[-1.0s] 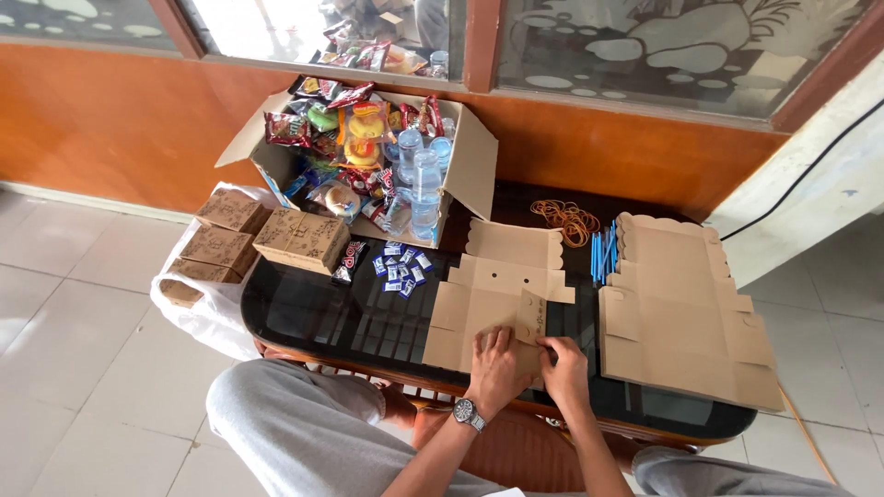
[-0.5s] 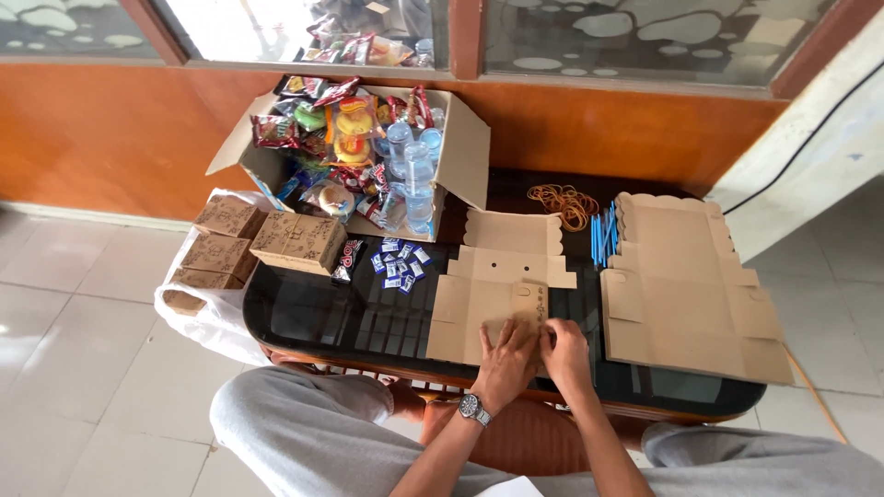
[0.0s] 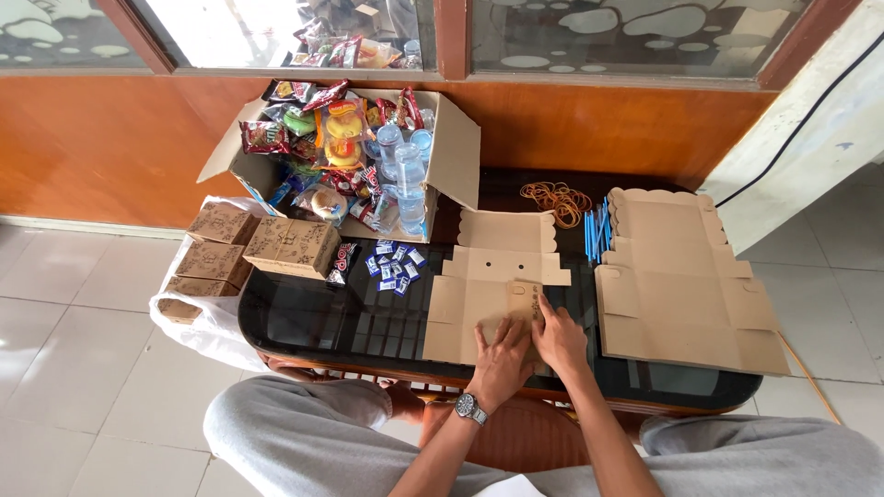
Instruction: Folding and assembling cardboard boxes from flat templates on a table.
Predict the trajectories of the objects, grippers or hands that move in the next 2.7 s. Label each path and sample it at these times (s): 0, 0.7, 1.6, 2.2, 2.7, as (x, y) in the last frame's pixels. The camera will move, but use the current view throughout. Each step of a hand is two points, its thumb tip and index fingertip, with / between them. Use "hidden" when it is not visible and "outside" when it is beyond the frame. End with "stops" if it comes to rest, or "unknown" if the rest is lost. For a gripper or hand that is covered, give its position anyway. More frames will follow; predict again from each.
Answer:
right hand: (540, 323)/(540, 299) (538, 310)/(541, 287) (539, 323)/(539, 312) (540, 344)/(545, 347) (532, 349)/(543, 340)

